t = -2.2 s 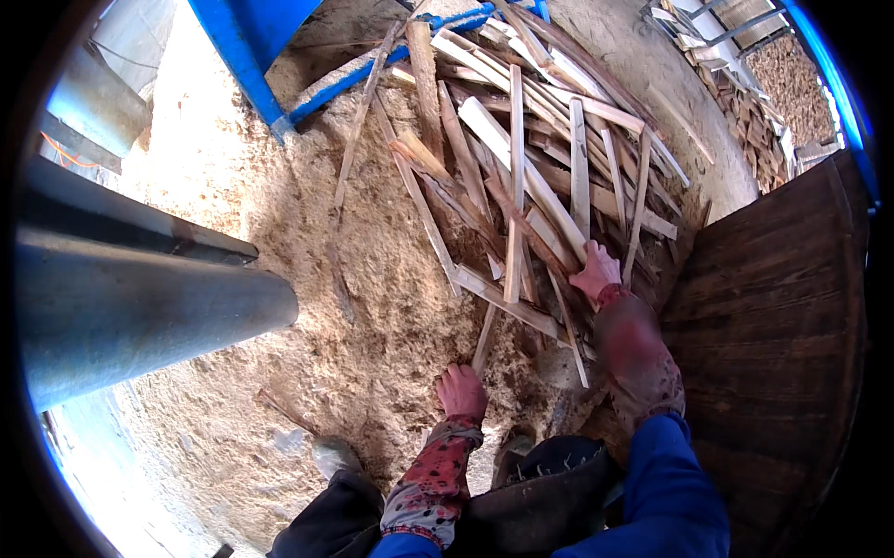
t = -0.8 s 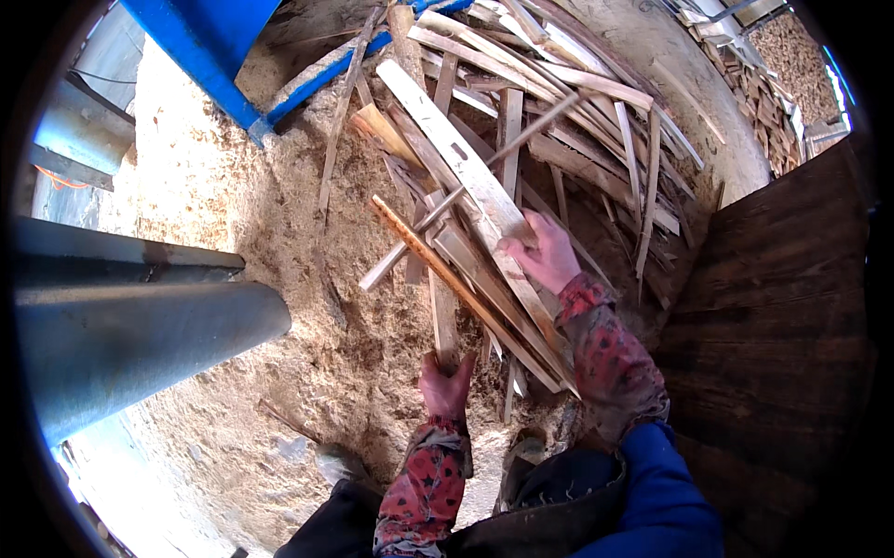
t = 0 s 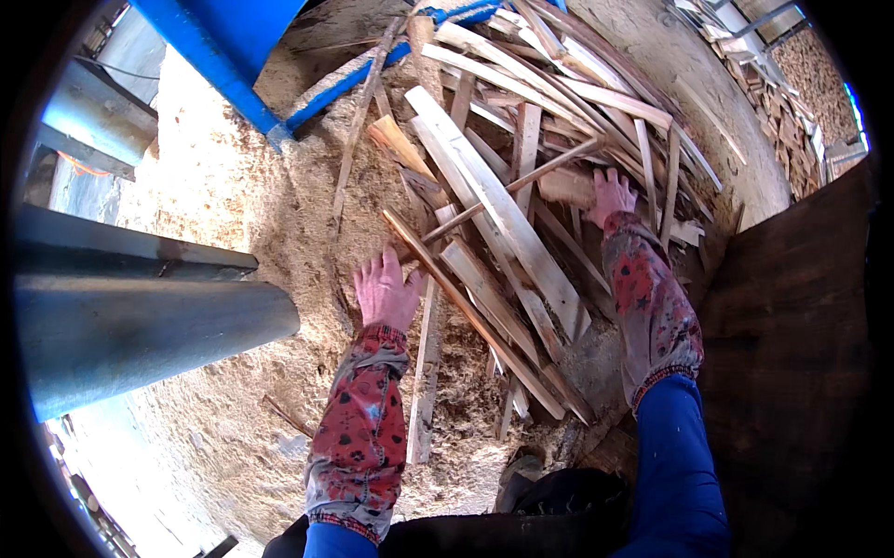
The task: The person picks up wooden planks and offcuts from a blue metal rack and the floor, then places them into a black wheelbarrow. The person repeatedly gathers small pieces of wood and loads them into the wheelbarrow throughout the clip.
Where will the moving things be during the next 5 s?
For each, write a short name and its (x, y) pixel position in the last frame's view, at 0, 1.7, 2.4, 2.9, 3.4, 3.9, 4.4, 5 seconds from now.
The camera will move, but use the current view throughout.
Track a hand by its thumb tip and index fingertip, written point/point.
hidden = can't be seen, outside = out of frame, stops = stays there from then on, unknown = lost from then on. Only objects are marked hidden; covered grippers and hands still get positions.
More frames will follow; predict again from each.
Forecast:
bundle of wooden offcuts: (482, 244) (497, 272) (494, 271) (487, 284) (495, 280) (481, 296) (471, 374) (432, 521)
left hand: (407, 269)/(388, 251) (471, 340)/(470, 344) (475, 337)/(470, 343) (481, 335)/(466, 328) (483, 337)/(460, 328) (471, 342)/(468, 335) (469, 419)/(460, 394) outside/(392, 527)
right hand: (588, 220)/(600, 171) (616, 311)/(626, 296) (573, 229)/(576, 242) (543, 288)/(525, 299) (550, 307)/(534, 317) (552, 313)/(537, 323) (565, 368)/(545, 374) (556, 523)/(522, 506)

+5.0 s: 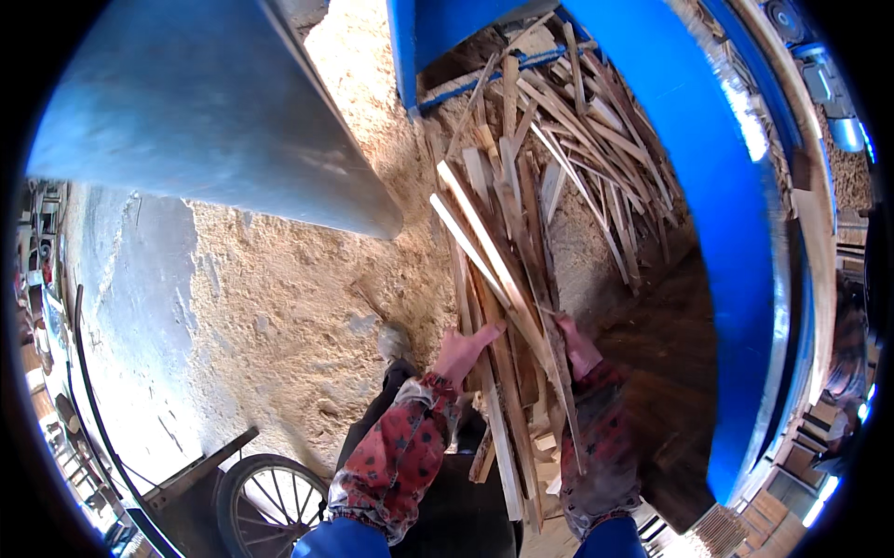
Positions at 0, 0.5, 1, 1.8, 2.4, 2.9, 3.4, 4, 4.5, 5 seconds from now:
bundle of wooden offcuts: (508, 300) (487, 400) (400, 455) outside outside (196, 546) (195, 532) (202, 524) (197, 530) (193, 530)
left hand: (500, 322)/(471, 330) (483, 412)/(481, 420) (419, 470)/(425, 467) outside outside (219, 549)/(233, 545) (227, 540)/(240, 541) (254, 543)/(260, 542) (229, 547)/(238, 548) (214, 548)/(209, 546)
right hand: (557, 314)/(538, 324) (535, 390)/(518, 394) (463, 437)/(456, 443) outside outside outside/(200, 547) outside unknown

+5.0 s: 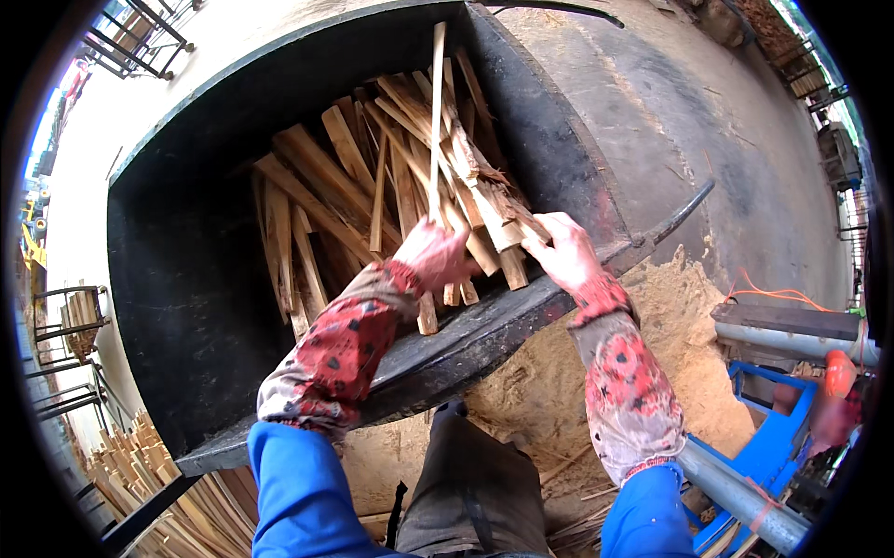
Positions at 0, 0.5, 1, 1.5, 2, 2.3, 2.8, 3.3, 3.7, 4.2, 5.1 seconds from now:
bundle of wooden offcuts: (450, 188) (442, 179) (437, 188) (442, 183) (451, 174) (441, 166) (450, 173) (455, 179) (509, 170) stops
thin wooden stick: (436, 123) (429, 138) (444, 148) (444, 148) (458, 123) (499, 133) (485, 142) (484, 144) (522, 150) hidden hidden
left hand: (466, 272)/(452, 244) (441, 248)/(420, 225) (440, 275)/(434, 224) (516, 290)/(515, 255) (481, 184)/(460, 163) (519, 174)/(514, 150) (522, 247)/(515, 223) (497, 245)/(498, 240) (515, 194)/(517, 167) (499, 192)/(493, 183) (577, 440)/(575, 437)
right hand: (525, 240)/(534, 213) (518, 225)/(536, 197) (511, 238)/(528, 221) (504, 180)/(519, 179) (489, 203)/(490, 199) (495, 218)/(501, 196) (526, 201)/(529, 195) (514, 216)/(518, 214) (547, 259)/(554, 259) (554, 439)/(556, 438) (542, 517)/(538, 516)

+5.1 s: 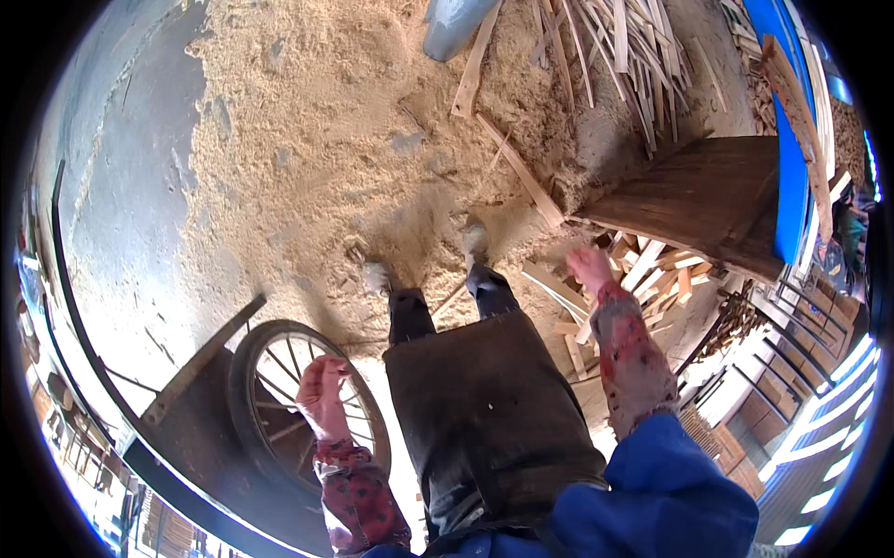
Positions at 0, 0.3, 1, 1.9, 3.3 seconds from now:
pale flat wooden plank: (474, 64) (474, 64) (474, 64) (476, 101) outside
bark-edged wooden plank: (522, 170) (522, 170) (508, 162) (491, 138) (213, 541)
left hand: (329, 363)/(331, 355) (365, 312)/(364, 306) (462, 104)/(451, 101) (487, 150)/(481, 158) (227, 543)/(235, 538)
right hand: (567, 257)/(567, 257) (531, 269)/(537, 264) (535, 211)/(549, 192) (483, 159)/(487, 162) (410, 303)/(417, 288)

